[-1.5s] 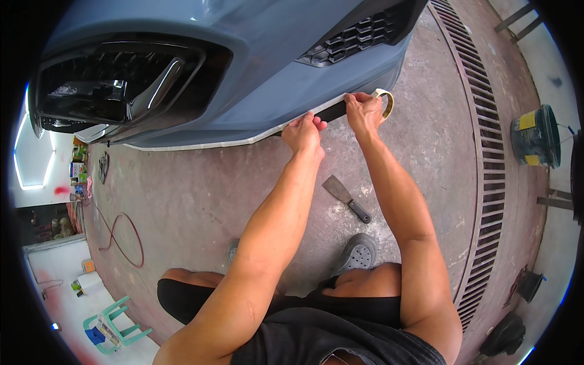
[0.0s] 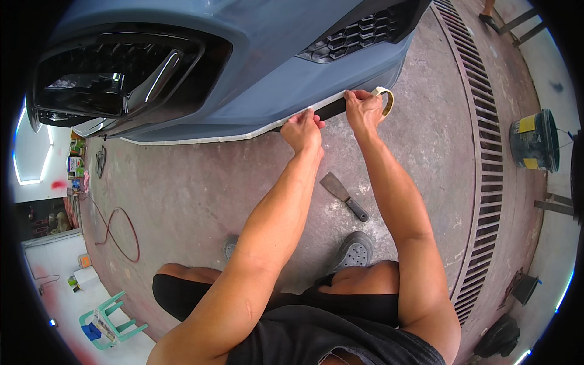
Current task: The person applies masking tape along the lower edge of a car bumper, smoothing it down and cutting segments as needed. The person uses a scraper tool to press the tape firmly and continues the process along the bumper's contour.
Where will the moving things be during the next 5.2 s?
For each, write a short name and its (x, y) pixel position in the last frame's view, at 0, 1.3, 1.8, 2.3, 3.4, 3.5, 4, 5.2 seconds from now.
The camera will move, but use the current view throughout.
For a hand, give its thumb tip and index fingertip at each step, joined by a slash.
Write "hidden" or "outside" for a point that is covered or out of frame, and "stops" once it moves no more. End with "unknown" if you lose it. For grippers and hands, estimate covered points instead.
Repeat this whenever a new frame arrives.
masking tape roll: (384, 100) (392, 99) (352, 104) (343, 108) (347, 147) (342, 149) (307, 180) (277, 182)
metal scraper with black handle: (344, 196) (344, 196) (344, 196) (344, 196) (344, 196) (344, 196) (344, 192) (334, 118)
left hand: (311, 108)/(313, 110) (312, 127)/(312, 113) (313, 144)/(321, 113) (299, 154)/(310, 126) (326, 161)/(309, 133) (325, 162)/(312, 139) (296, 173)/(298, 172) (264, 178)/(271, 177)
right hand: (348, 91)/(352, 96) (358, 105)/(360, 91) (343, 123)/(328, 105) (334, 128)/(320, 115) (364, 131)/(370, 103) (360, 134)/(364, 105) (349, 206)/(352, 187) (357, 121)/(334, 110)

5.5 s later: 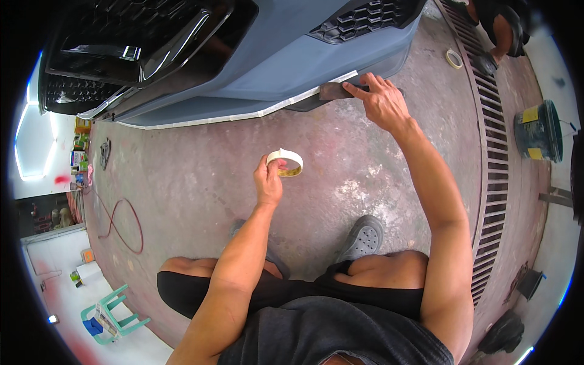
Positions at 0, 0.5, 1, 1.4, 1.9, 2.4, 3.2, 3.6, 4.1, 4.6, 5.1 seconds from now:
masking tape roll: (286, 163) (279, 163) (274, 165) (274, 168) (297, 157) (320, 155) (347, 135) (397, 108) (385, 108) (383, 113) (398, 113)
metal scraper with black handle: (348, 90) (355, 85) (366, 83) (381, 76) (436, 91) (416, 168) (389, 172) stops
left hand: (274, 159)/(281, 160) (268, 161)/(275, 163) (262, 164)/(269, 164) (262, 165)/(270, 166) (286, 151)/(293, 154) (312, 150)/(310, 149) (336, 131)/(339, 132) (381, 107)/(387, 106) (376, 112)/(371, 106) (360, 110)/(357, 114) (363, 116)/(360, 121)
right hand: (372, 95)/(346, 85) (377, 89)/(354, 81) (387, 84)/(366, 76) (404, 82)/(383, 71) (455, 111)/(441, 86) (424, 182)/(424, 160) (422, 69)/(422, 59) (416, 104)/(406, 101) (395, 123)/(386, 113) (389, 123)/(379, 111) (400, 118)/(385, 90)

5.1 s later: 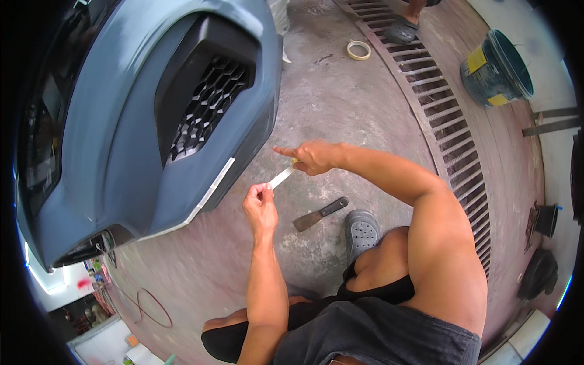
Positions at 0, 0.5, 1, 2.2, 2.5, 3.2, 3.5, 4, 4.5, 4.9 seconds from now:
masking tape roll: (297, 163) (279, 174) (277, 178) (292, 170) (283, 167) (286, 115) (286, 112) stops
strip of masking tape: (281, 177) (258, 186) (257, 195) (248, 181) (252, 178) (251, 146) stops
left hand: (264, 184)/(265, 188) (266, 179)/(249, 184) (270, 183)/(251, 192) (245, 186)/(238, 185) (245, 187)/(242, 186) (242, 159)/(236, 162) (240, 158)/(232, 165) stops
right hand: (300, 168)/(276, 146) (294, 177)/(263, 149) (287, 182)/(256, 155) (275, 157)/(274, 159) (267, 164)/(269, 167) (261, 134)/(268, 134) (258, 131)/(266, 129) stops

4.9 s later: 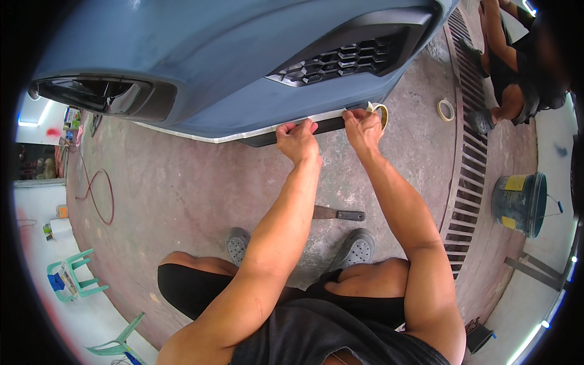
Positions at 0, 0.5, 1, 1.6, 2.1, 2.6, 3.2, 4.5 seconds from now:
masking tape roll: (379, 114) (380, 114) (382, 115) (379, 114) (380, 115) (384, 112) (398, 122) (408, 125)
strip of masking tape: (328, 115) (328, 115) (330, 114) (328, 114) (327, 115) (336, 112) (357, 121) (372, 120)
left hand: (309, 119)/(294, 123) (309, 120)/(295, 124) (310, 120)/(296, 123) (309, 120)/(294, 124) (309, 118)/(292, 123) (312, 123)/(300, 122) (318, 142)/(311, 115) (297, 147)/(294, 119)
right hand: (346, 112)/(350, 116) (346, 111)/(351, 113) (347, 110)/(353, 112) (347, 110)/(353, 112) (346, 111)/(350, 112) (355, 108)/(355, 111) (375, 117)/(373, 120) (387, 118)/(385, 122)

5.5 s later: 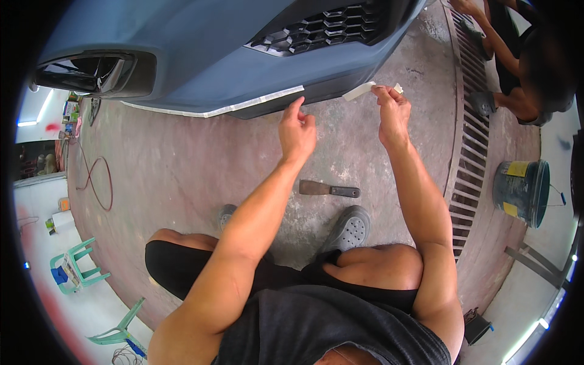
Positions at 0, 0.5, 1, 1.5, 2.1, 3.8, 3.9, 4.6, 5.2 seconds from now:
masking tape roll: (397, 91) (381, 94) (371, 87) stops
strip of masking tape: (359, 90) (343, 91) (319, 88) (319, 87) (321, 87) (319, 89) (319, 88) stops
left hand: (313, 115)/(308, 96) (330, 99)/(331, 101) (301, 93)/(303, 96) (303, 91)/(303, 93) (303, 91)/(306, 93) (302, 94)/(305, 96) (301, 93)/(304, 96) (306, 89)/(309, 91) (304, 89)/(307, 91)
right hand: (376, 87)/(372, 89) (364, 89)/(361, 90) (338, 83)/(340, 86) (339, 85)/(344, 88) (342, 85)/(346, 87) (339, 84)/(345, 88) (339, 84)/(345, 87) (342, 80)/(346, 84) (343, 80)/(346, 85)

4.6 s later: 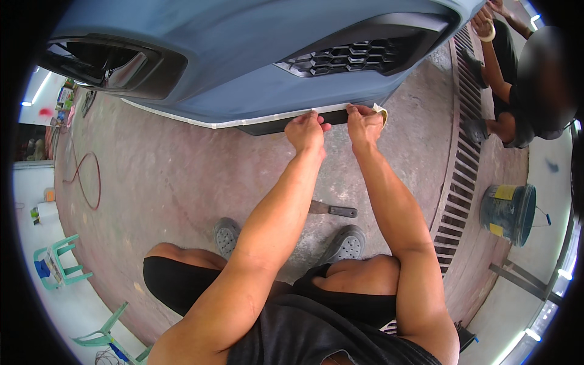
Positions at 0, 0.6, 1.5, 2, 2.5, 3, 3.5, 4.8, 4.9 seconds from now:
masking tape roll: (380, 115) (379, 114) (380, 112) (383, 116) (387, 113) (387, 116) (385, 133) (349, 116) (344, 113)
strip of masking tape: (331, 108) (330, 108) (332, 108) (335, 107) (336, 108) (333, 107) (311, 96) (323, 105) (323, 105)
left hand: (315, 110)/(317, 113) (313, 111)/(315, 113) (314, 110)/(317, 112) (317, 110)/(319, 112) (318, 111)/(319, 112) (316, 111)/(316, 112) (292, 99)/(293, 102) (301, 142)/(322, 118) (297, 143)/(316, 117)
right hand: (350, 105)/(352, 108) (351, 106)/(352, 109) (350, 104)/(355, 109) (355, 103)/(356, 107) (355, 104)/(361, 106) (358, 102)/(362, 111) (376, 112)/(376, 100) (334, 134)/(330, 119) (329, 132)/(326, 118)

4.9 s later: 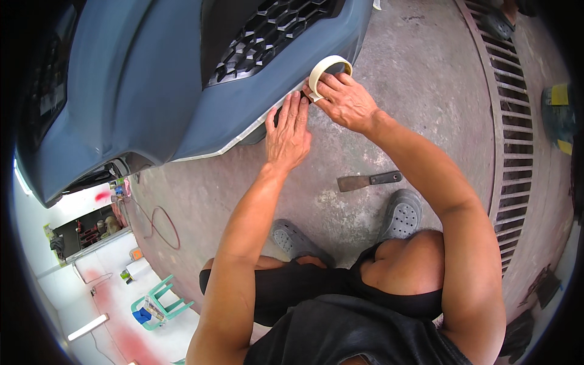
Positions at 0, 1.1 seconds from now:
masking tape roll: (330, 77) (368, 165)
left hand: (302, 129)/(302, 97) (300, 115)/(302, 83)
right hand: (325, 104)/(315, 92) (370, 185)/(366, 182)

